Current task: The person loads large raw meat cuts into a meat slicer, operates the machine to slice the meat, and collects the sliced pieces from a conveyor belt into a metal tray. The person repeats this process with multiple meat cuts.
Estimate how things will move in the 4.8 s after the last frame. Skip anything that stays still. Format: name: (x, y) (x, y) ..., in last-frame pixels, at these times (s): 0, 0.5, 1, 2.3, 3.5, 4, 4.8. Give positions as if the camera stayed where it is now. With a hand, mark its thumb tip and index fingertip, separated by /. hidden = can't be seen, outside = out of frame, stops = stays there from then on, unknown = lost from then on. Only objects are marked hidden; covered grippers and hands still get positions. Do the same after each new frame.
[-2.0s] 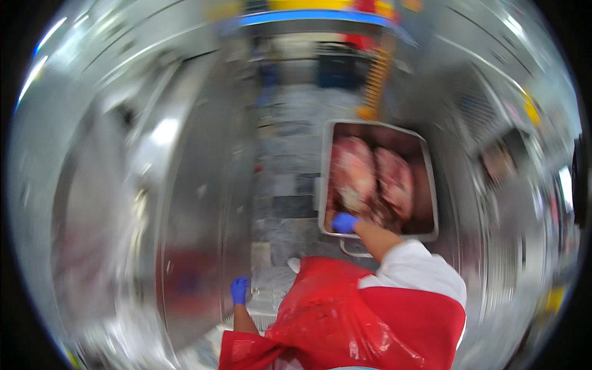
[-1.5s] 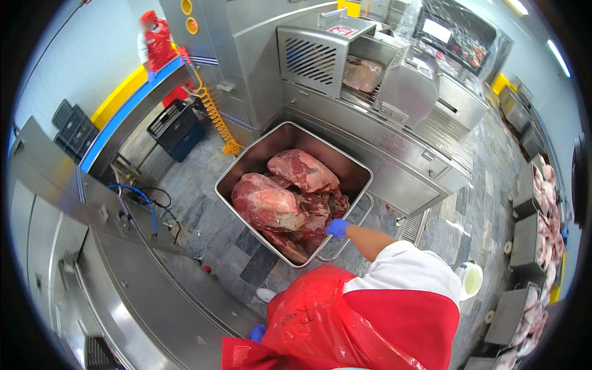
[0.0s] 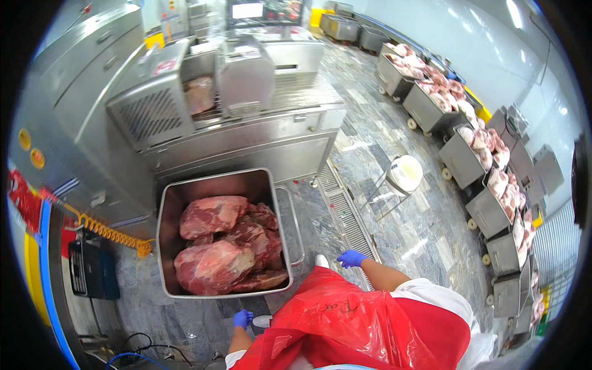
left hand: (247, 309)/(252, 312) (290, 247)/(293, 246) (266, 68)/(266, 63) (254, 65)/(252, 57) (248, 66)/(247, 59) (245, 56)/(242, 56) (289, 329)/(288, 330)
right hand: (338, 264)/(341, 264) (388, 212)/(386, 215) (352, 163)/(350, 167) (242, 27)/(242, 16) (249, 31)/(250, 24) (273, 81)/(272, 82) (310, 236)/(314, 234)

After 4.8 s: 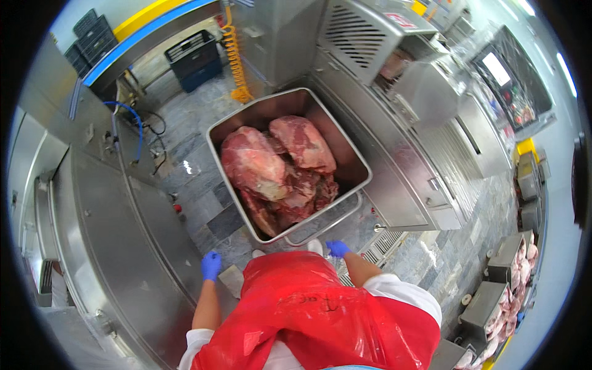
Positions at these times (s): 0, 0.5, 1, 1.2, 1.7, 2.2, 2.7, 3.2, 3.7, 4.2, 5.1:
left hand: (220, 254)/(219, 254) (189, 245)/(188, 247) (160, 189)/(162, 192) (157, 170)/(159, 174) (155, 130)/(156, 134) (187, 72)/(187, 75) (224, 5)/(227, 6) outside outside/(272, 1) outside outside
right hand: (323, 246)/(327, 248) (254, 220)/(262, 229) (227, 158)/(230, 165) (213, 132)/(216, 140) (227, 129)/(227, 133) (219, 100)/(217, 104) (223, 78)/(222, 85) (227, 10)/(231, 11) outside outside outside

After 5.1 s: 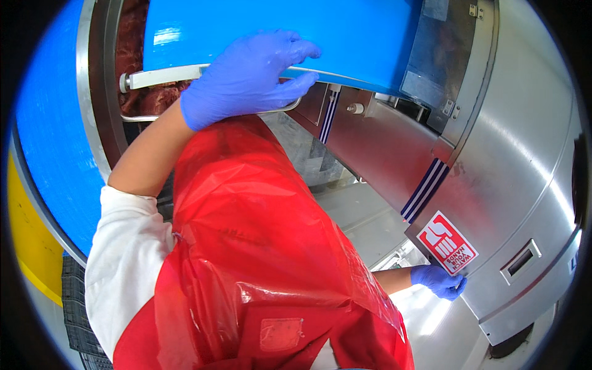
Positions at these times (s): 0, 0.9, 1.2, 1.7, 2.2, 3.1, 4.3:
fat-streaked meat slices: hidden hidden (459, 49) (459, 49) (397, 8) (238, 0) hidden
bunch of broad pink meat slices: hidden hidden hidden (478, 36) (478, 36) outside outside
left hand: (309, 78)/(314, 56) (304, 72)/(308, 52) (301, 74)/(306, 56) (348, 3)/outside (362, 4)/outside outside outside
right hand: (463, 279)/(466, 280) (459, 280)/(460, 277) (454, 284)/(457, 280) (449, 284)/(452, 281) (447, 285)/(450, 279) (442, 286)/(447, 281) (451, 281)/(452, 277)

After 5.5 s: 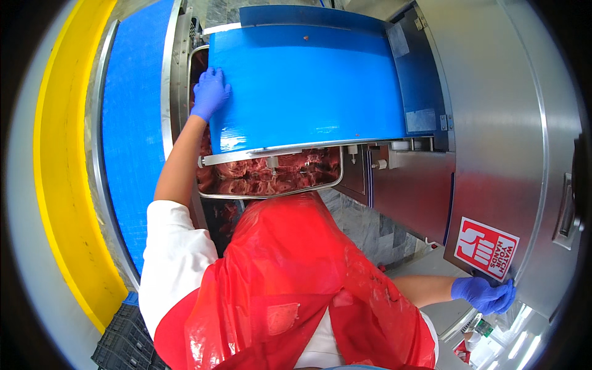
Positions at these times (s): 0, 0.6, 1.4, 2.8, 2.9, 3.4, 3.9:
small red meat slice: hidden (372, 38) (372, 38) (199, 140) hidden hidden hidden
thin red meat strip: hidden hidden hidden (337, 33) (337, 33) (337, 33) (267, 28)
left hand: (227, 84)/(219, 68) (264, 46)/(262, 33) (298, 45)/(298, 30) (194, 136)/(191, 141) (195, 124)/(193, 128) (261, 69)/(257, 52) (275, 43)/(271, 35)

